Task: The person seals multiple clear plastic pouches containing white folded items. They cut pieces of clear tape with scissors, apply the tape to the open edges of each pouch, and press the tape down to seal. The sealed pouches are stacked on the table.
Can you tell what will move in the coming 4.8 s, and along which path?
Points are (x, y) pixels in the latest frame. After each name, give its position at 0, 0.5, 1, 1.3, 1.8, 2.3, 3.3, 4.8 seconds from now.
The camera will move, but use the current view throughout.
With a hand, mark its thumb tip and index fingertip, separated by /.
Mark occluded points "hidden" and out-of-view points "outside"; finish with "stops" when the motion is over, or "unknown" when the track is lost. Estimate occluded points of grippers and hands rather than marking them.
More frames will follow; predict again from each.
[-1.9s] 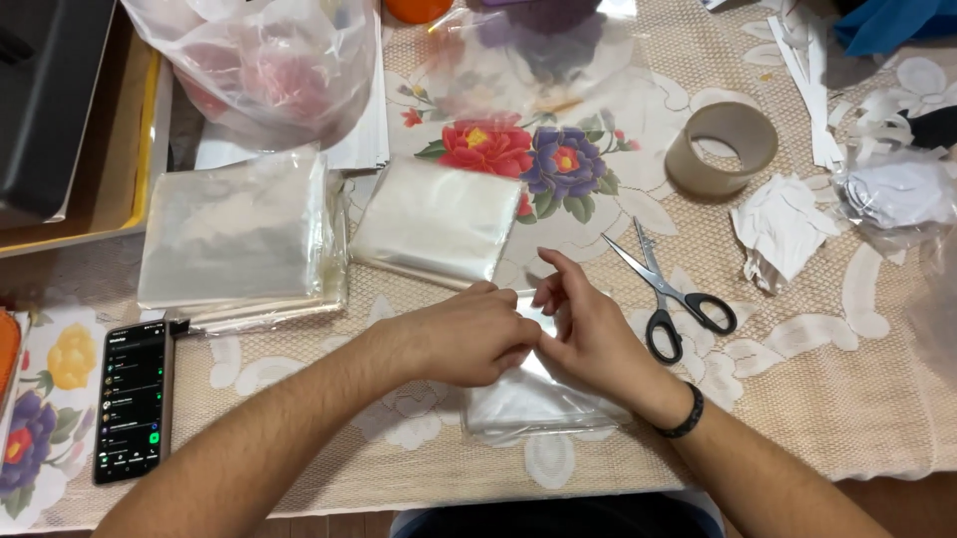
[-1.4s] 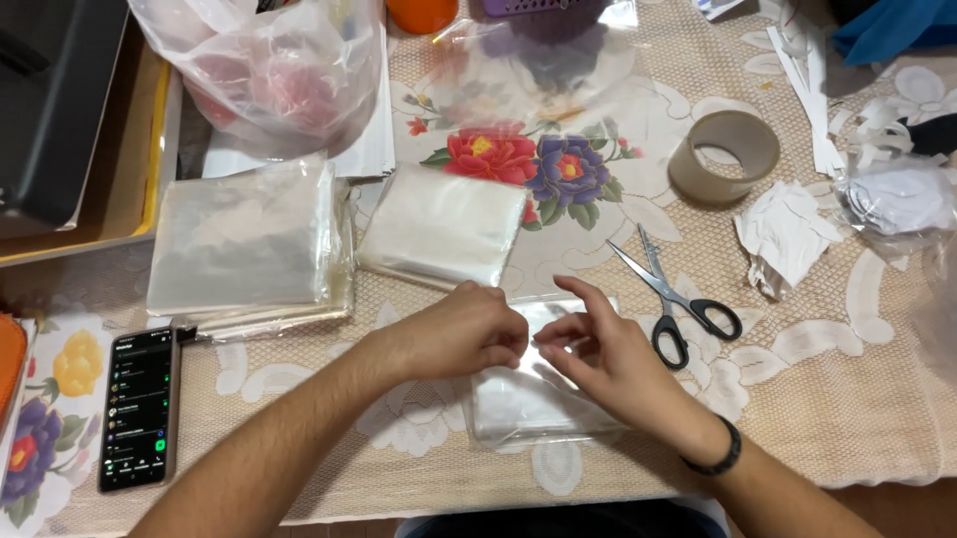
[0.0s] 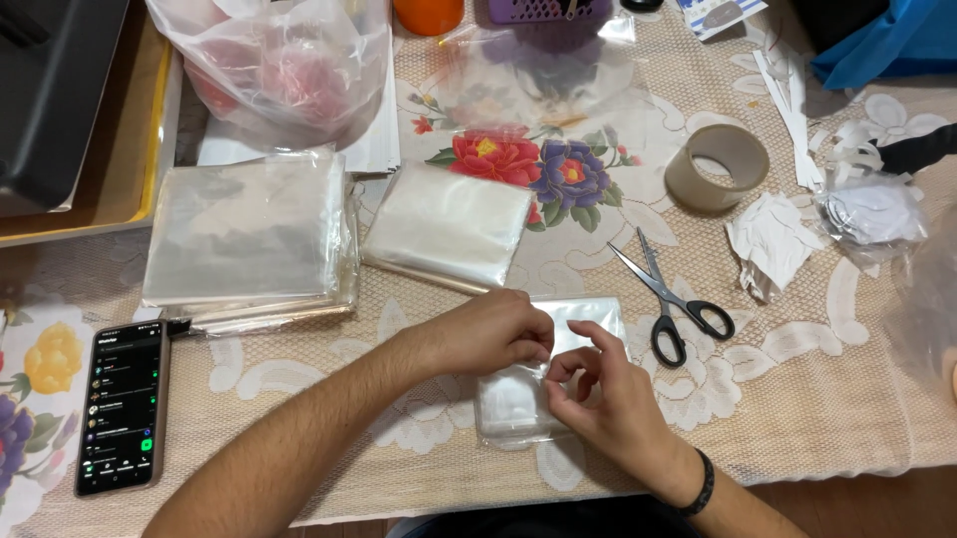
left hand: (543, 356)/(539, 360) (542, 359)/(540, 346) (504, 338)/(525, 305) (477, 306)/(493, 307) (432, 391)/(405, 328) (419, 406)/(412, 388) (429, 395)/(406, 381) (411, 431)/(438, 408)
right hand: (552, 390)/(571, 330) (745, 362)/(808, 302) (791, 360)/(858, 316) (546, 422)/(552, 344) (613, 421)/(624, 353) (643, 364)/(676, 289) (448, 347)/(392, 344) (432, 355)/(376, 337)

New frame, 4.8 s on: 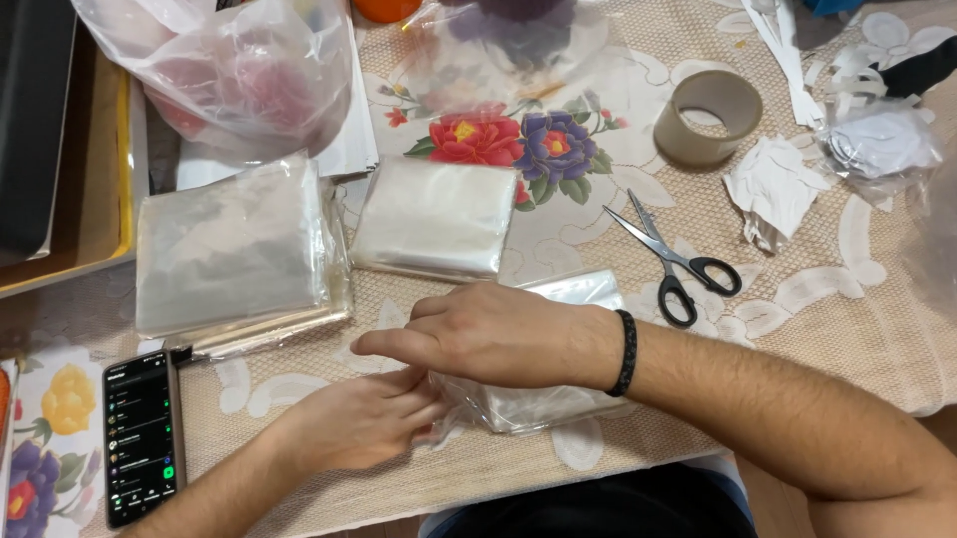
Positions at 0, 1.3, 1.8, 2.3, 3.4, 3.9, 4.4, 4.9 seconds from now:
left hand: (421, 429)/(446, 403) (478, 393)/(524, 364) (577, 401)/(614, 345) (546, 377)/(610, 345) (572, 425)/(620, 399) (448, 438)/(464, 361) (425, 421)/(459, 380) (432, 469)/(434, 471)
right hand: (425, 354)/(366, 343) (662, 311)/(672, 247) (653, 379)/(665, 313) (645, 388)/(664, 327) (644, 411)/(638, 373) (642, 398)/(645, 358) (506, 346)/(479, 297) (428, 328)/(380, 295)

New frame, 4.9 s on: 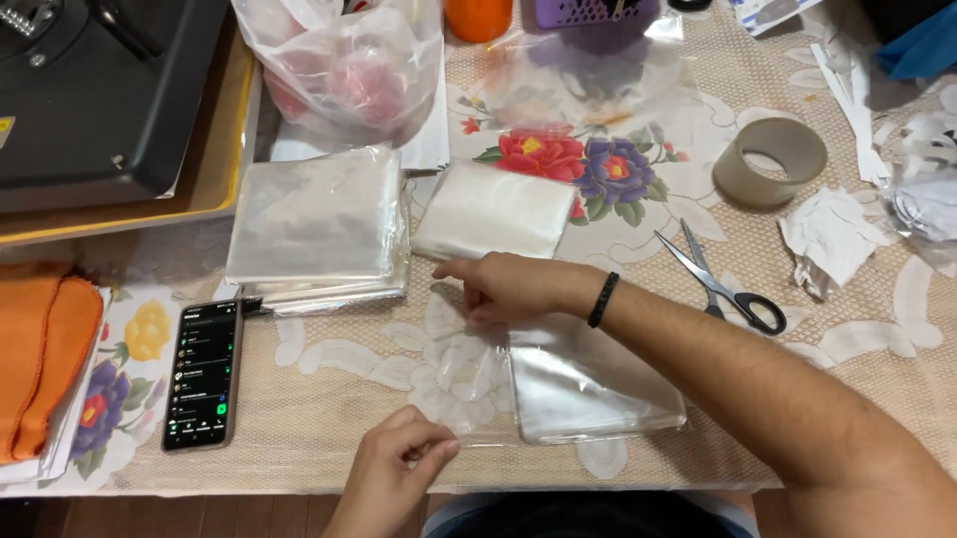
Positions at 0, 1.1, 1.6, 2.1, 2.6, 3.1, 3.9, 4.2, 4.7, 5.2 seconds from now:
clear pouch of folded plastic sleeves: (586, 377) (631, 332) (651, 319) (639, 354) (633, 343) (625, 328) (606, 349) (591, 357) (601, 351) (594, 345)
left hand: (457, 444)/(458, 447) (502, 311)/(515, 306) (574, 340)/(578, 291) (549, 339)/(565, 328) (537, 348)/(546, 340) (539, 335)/(562, 342) (528, 409)/(536, 362) (554, 393)/(547, 317) (584, 412)/(582, 309) (594, 397)/(585, 290)
right hand: (473, 313)/(433, 278) (770, 312)/(870, 236) (772, 352)/(865, 264) (742, 358)/(822, 304) (731, 360)/(749, 363) (676, 347)/(724, 261) (576, 319)/(537, 252) (576, 330)/(559, 244) (632, 349)/(638, 297) (601, 352)/(602, 364)

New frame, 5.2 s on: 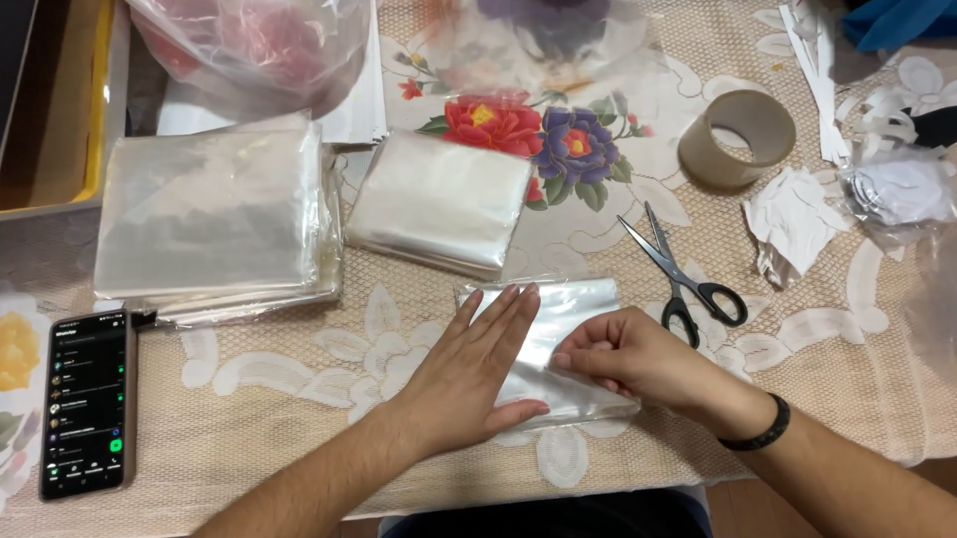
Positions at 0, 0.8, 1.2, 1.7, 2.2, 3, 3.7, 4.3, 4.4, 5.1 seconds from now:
clear pouch of folded plastic sleeves: (547, 354) (546, 355) (548, 356) (547, 352) (544, 355) (547, 355) (528, 356) (182, 190) (190, 190) (214, 201)
left hand: (548, 410)/(537, 296) (551, 411)/(539, 300) (552, 411)/(541, 302) (553, 414)/(547, 309) (564, 380)/(552, 290) (567, 390)/(553, 288) (478, 388)/(465, 345) (105, 215)/(59, 172) (115, 220)/(64, 181) (434, 274)/(455, 240)
right hand: (555, 362)/(556, 373) (539, 359)/(553, 371) (560, 343)/(586, 333) (579, 364)/(566, 339) (542, 353)/(546, 283) (544, 353)/(551, 282) (601, 352)/(586, 314) (236, 157)/(258, 144) (240, 161)/(270, 142) (476, 182)/(503, 175)

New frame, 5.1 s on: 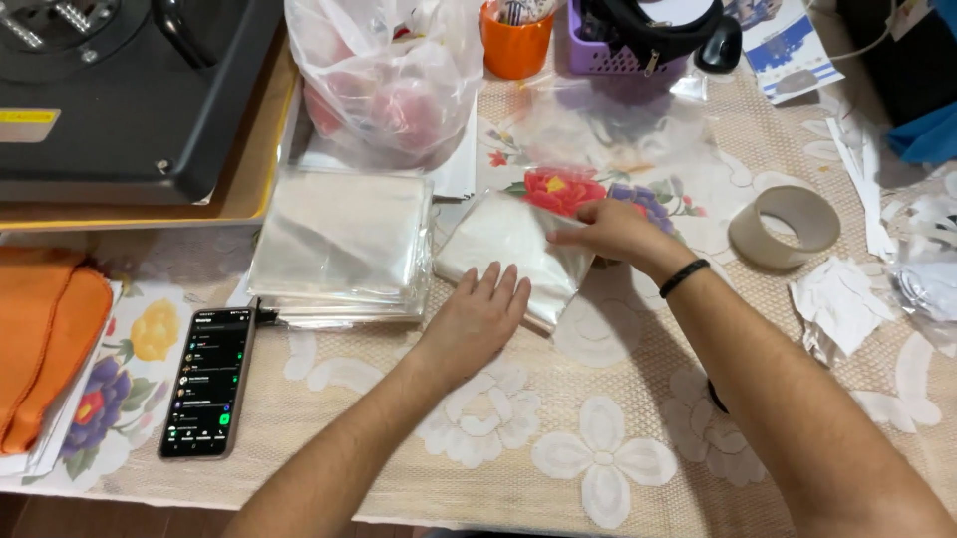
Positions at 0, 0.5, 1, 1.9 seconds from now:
clear pouch of whitish folded sleeves: (516, 254) (567, 267) (312, 209) (323, 219)
left hand: (505, 316)/(527, 288) (573, 329)/(587, 310) (258, 274)/(164, 216) (284, 195)/(299, 163)
right hand: (549, 242)/(571, 239) (592, 266)/(588, 254) (363, 199)/(365, 193) (376, 189)/(382, 152)

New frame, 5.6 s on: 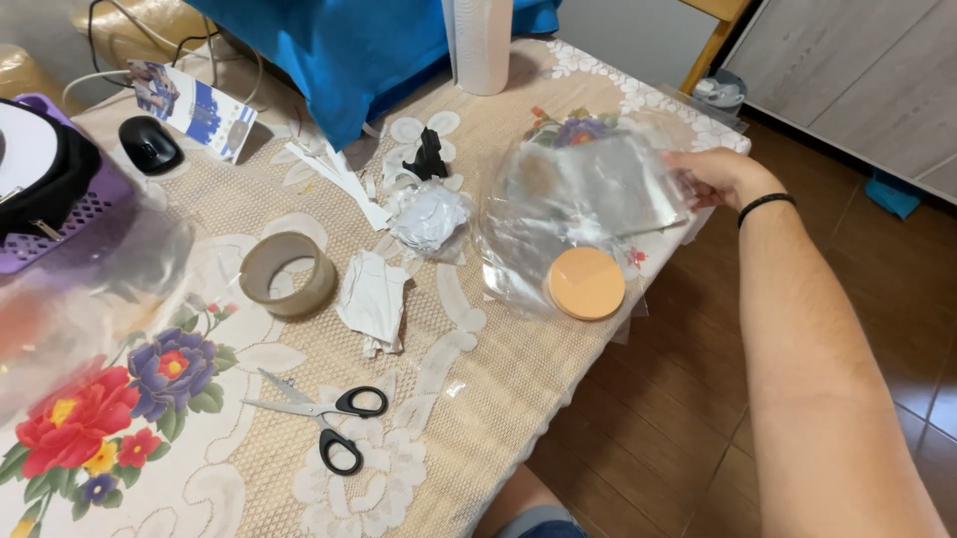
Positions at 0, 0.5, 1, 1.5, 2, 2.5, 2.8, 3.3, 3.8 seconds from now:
shiny clear pouch with loose flap: (616, 182) (603, 180) (606, 165) (618, 158) (697, 105) (418, 229) (176, 436) outside outside
right hand: (662, 153)/(684, 172) (627, 180)/(641, 172) (637, 161)/(644, 159) (644, 152)/(645, 159) (717, 96)/(717, 101) (464, 195)/(473, 196) (190, 499)/(189, 425) outside outside

